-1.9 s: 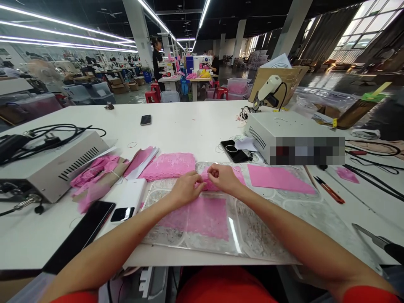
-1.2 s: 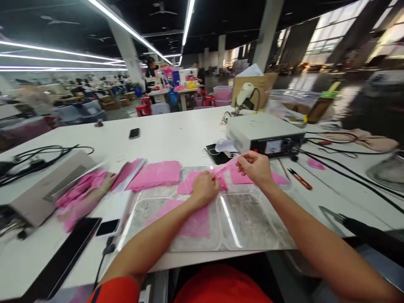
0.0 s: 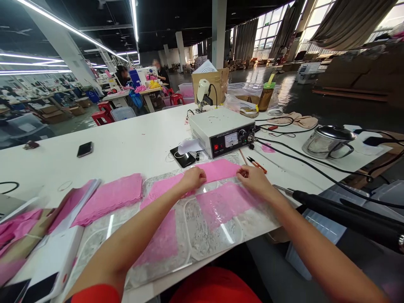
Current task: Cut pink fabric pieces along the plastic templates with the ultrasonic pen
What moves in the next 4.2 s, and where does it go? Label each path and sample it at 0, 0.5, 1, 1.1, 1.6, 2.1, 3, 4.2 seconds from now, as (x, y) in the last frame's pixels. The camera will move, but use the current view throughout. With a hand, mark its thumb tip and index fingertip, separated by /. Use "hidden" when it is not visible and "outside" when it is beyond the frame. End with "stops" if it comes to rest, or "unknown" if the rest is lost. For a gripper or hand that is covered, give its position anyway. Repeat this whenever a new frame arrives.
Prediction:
plain pink fabric piece: (220, 170) (215, 171) (213, 171) (212, 171) (218, 172) (228, 200) stops
right hand: (239, 176)/(238, 178) (230, 174)/(229, 176) (218, 178)/(217, 176) (215, 179)/(215, 176) (234, 178)/(230, 178) (251, 201)/(243, 204) (261, 202)/(258, 204) (262, 203)/(258, 205)

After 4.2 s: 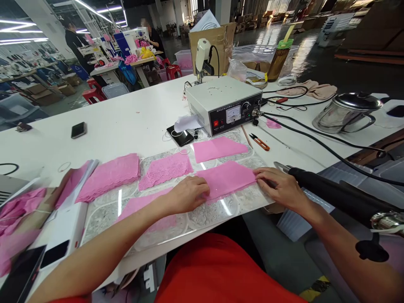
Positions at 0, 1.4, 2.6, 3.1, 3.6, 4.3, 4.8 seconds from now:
plain pink fabric piece: (227, 178) (235, 180) (235, 180) (235, 180) (235, 180) (224, 180) (227, 178)
plain pink fabric piece: (145, 209) (145, 209) (149, 217) (148, 218) (146, 219) (146, 211) (146, 211)
left hand: (203, 199)/(205, 200) (180, 176)/(187, 187) (134, 210)/(139, 212) (128, 213)/(135, 210) (120, 225)/(127, 211) (197, 198)/(206, 192) (204, 192)/(207, 197)
right hand: (259, 179)/(255, 181) (187, 175)/(181, 178) (181, 213)/(181, 218) (174, 220)/(174, 226) (171, 220)/(166, 221) (257, 176)/(252, 172) (263, 173)/(258, 171)

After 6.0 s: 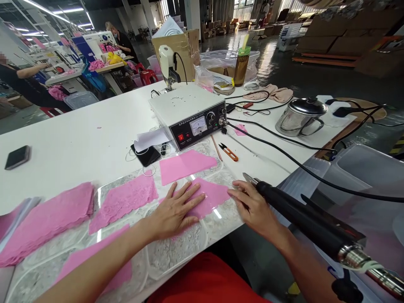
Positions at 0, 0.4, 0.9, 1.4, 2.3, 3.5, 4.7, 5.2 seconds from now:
black ultrasonic cutting pen: (304, 220) (304, 220) (311, 221) (311, 208) (314, 198) (316, 210) (196, 254) (185, 263)
left hand: (198, 219)/(205, 195) (197, 217)/(205, 197) (205, 210)/(217, 197) (205, 211)/(217, 198) (206, 210)/(217, 199) (208, 217)/(216, 202) (161, 246)/(178, 233) (162, 246)/(180, 236)
right hand: (238, 197)/(226, 192) (236, 198)/(228, 193) (267, 212)/(268, 205) (279, 196)/(304, 184) (298, 188)/(289, 182) (316, 205)/(305, 194) (207, 246)/(197, 227) (193, 252)/(190, 240)

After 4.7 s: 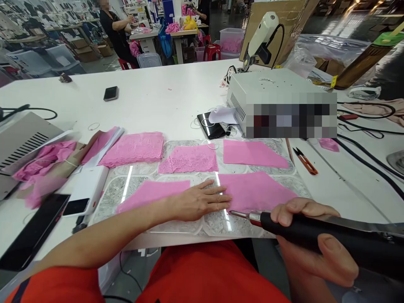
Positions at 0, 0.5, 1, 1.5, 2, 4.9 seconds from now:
black ultrasonic cutting pen: (335, 238) (329, 240) (284, 234) (242, 235) (236, 231) (151, 227)
left hand: (213, 207)/(229, 206) (213, 208)/(230, 209) (173, 211)/(188, 204) (167, 226)/(181, 211) unknown
right hand: (323, 237)/(305, 213) (303, 233)/(295, 220) (300, 237)/(290, 221) (241, 237)/(232, 215) (232, 232)/(224, 212) (140, 220)/(145, 207)

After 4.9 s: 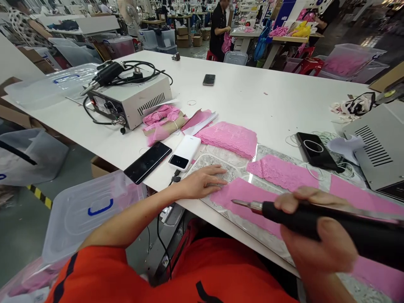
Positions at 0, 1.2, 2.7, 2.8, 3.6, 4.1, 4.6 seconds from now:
black ultrasonic cutting pen: (335, 229) (334, 204) outside outside outside outside outside
left hand: (220, 189)/(228, 186) (219, 188)/(227, 185) (225, 189)/(239, 189) stops
right hand: (309, 212)/(302, 200) (301, 191)/(299, 181) outside outside outside outside outside

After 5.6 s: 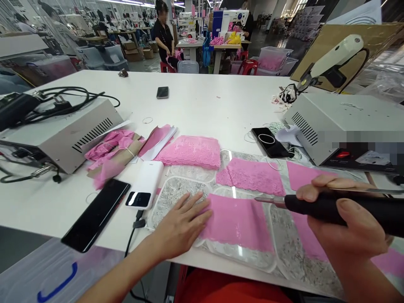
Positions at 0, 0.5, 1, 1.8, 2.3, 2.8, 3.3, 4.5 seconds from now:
black ultrasonic cutting pen: (347, 208) (288, 187) (279, 185) (388, 194) (396, 201) outside outside outside
left hand: (201, 222)/(213, 213) (202, 224)/(213, 213) (202, 224)/(213, 213) (200, 220)/(215, 212) (202, 223)/(218, 213) (254, 228)/(262, 215) (253, 228)/(263, 216) (266, 264)/(275, 243)
right hand: (333, 199)/(330, 196) (256, 182)/(254, 175) (248, 180)/(248, 175) (342, 185)/(335, 178) (343, 192)/(337, 183) (369, 199)/(360, 190) (365, 196)/(355, 187) (382, 213)/(367, 200)

